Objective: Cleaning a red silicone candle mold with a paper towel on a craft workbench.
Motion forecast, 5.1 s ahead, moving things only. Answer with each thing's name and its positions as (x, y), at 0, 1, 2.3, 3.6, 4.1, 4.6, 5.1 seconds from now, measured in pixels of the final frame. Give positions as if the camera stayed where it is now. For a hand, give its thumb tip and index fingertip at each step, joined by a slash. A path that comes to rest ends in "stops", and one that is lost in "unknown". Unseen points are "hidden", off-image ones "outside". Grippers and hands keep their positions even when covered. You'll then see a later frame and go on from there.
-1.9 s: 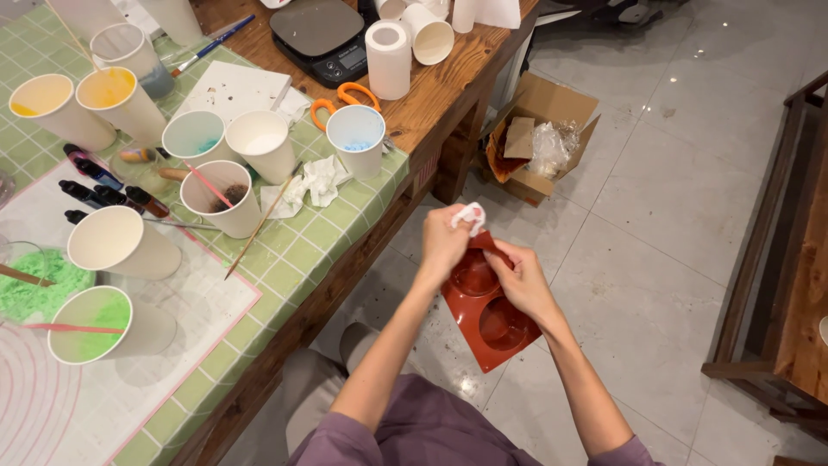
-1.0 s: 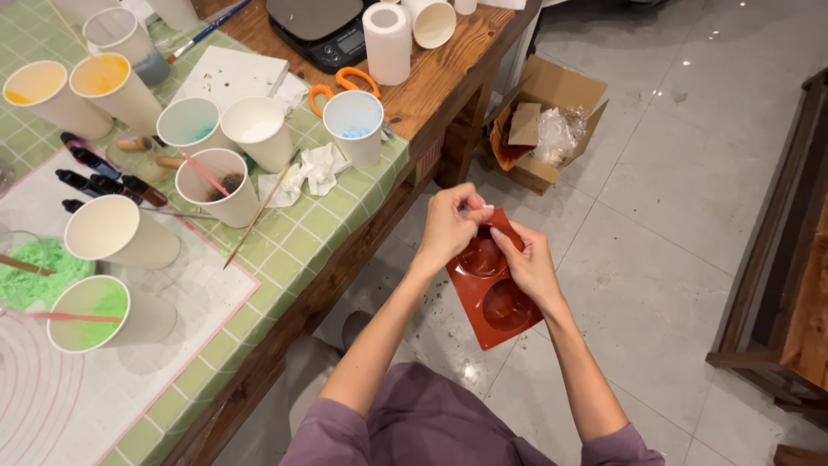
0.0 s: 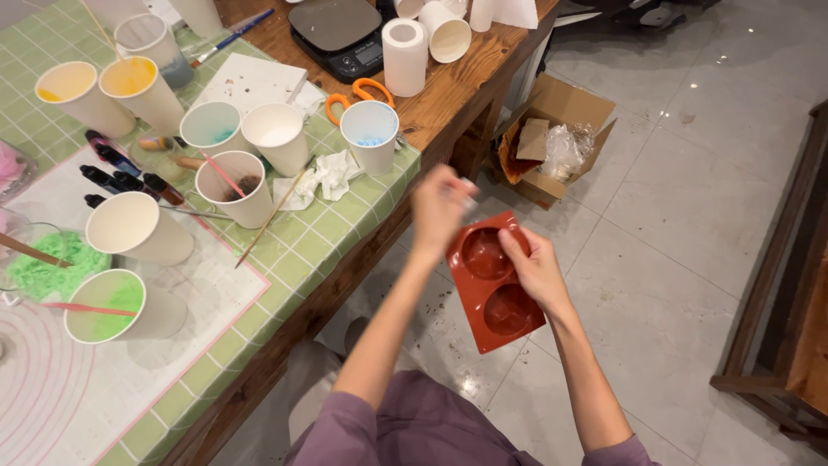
red silicone two-cavity mold: (497, 281) (498, 247) (491, 219) (518, 235) (516, 242) (518, 227) (501, 203)
crumpled white paper towel: (463, 193) (493, 221) (460, 206) (440, 190) (483, 231) (432, 195) (511, 217)
left hand: (472, 183)/(465, 193) (491, 218)/(491, 209) (459, 198)/(462, 195) (447, 187)/(447, 184) (493, 235)/(495, 229) (423, 176)/(440, 195) (508, 220)/(510, 204)
right hand: (501, 236)/(491, 235) (536, 196)/(520, 178) (523, 222)/(517, 228) (548, 218)/(550, 233) (545, 217)/(549, 229) (550, 208)/(550, 223) (539, 211)/(528, 225)

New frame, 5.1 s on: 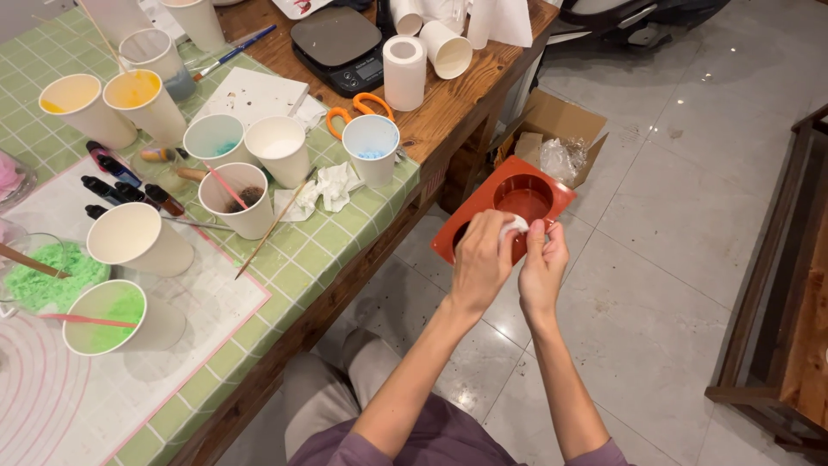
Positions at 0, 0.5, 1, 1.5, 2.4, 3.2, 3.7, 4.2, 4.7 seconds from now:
red silicone two-cavity mold: (503, 214) (506, 216) (504, 221) (498, 215) (518, 202) (533, 205) (580, 186) (533, 200) (527, 203)
crumpled white paper towel: (514, 227) (505, 229) (482, 200) (490, 209) (508, 231) (482, 250) (449, 257) (505, 241) (483, 229)
left hand: (511, 230)/(513, 214) (509, 233)/(510, 224) (471, 202)/(476, 195) (482, 215)/(489, 206) (516, 252)/(526, 243) (487, 238)/(470, 230) (445, 243)/(450, 241) (489, 260)/(506, 251) (480, 233)/(485, 224)
right hand: (540, 222)/(529, 235) (538, 225)/(528, 232) (525, 232)/(520, 229) (518, 231)/(516, 232) (543, 217)/(540, 218) (541, 234)/(559, 214) (579, 208)/(605, 206) (543, 206)/(557, 204) (535, 208)/(547, 202)

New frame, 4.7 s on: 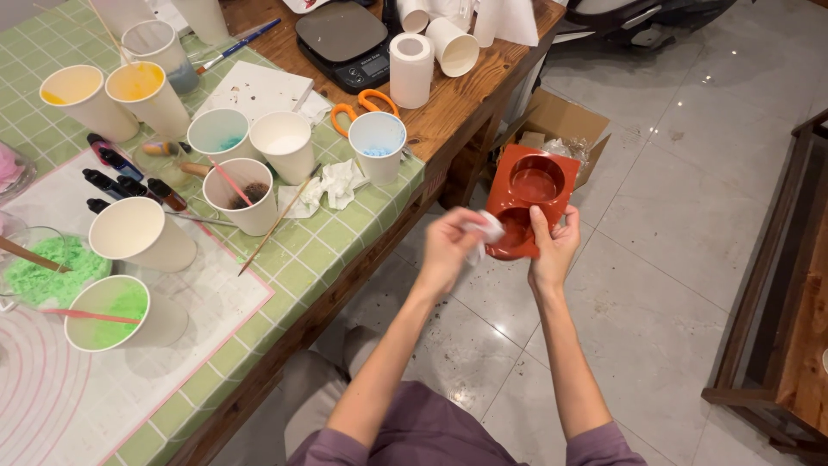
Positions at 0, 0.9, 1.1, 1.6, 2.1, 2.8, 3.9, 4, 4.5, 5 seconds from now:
red silicone two-cavity mold: (529, 203) (514, 240) (512, 277) (490, 266) (495, 278) (500, 300) (505, 305) stops
crumpled white paper towel: (485, 229) (468, 200) (463, 197) (449, 190) (492, 209) (491, 214) (499, 226) (497, 225) (494, 236) (475, 223)
left hand: (483, 233)/(487, 224) (486, 197)/(480, 198) (512, 217)/(510, 213) (438, 159)/(454, 170) (487, 216)/(490, 213) (494, 212)/(492, 212) (498, 228)/(494, 227) (498, 224)/(491, 226) (500, 239)/(502, 227) (483, 221)/(487, 209)
right hand: (538, 208)/(550, 203) (560, 229)/(563, 218) (505, 242)/(506, 228) (512, 215)/(490, 208) (510, 228)/(496, 234) (500, 245)/(493, 257) (506, 250)/(496, 259) (504, 253)/(500, 264) (508, 249)/(498, 262) (507, 248)/(502, 247)

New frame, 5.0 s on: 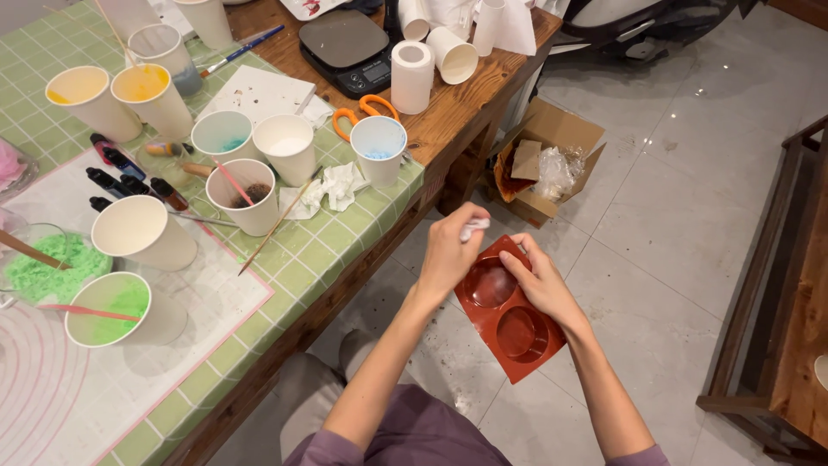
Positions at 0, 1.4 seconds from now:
crumpled white paper towel: (474, 228) (508, 242)
left hand: (481, 226)/(485, 214) (505, 248)/(501, 243)

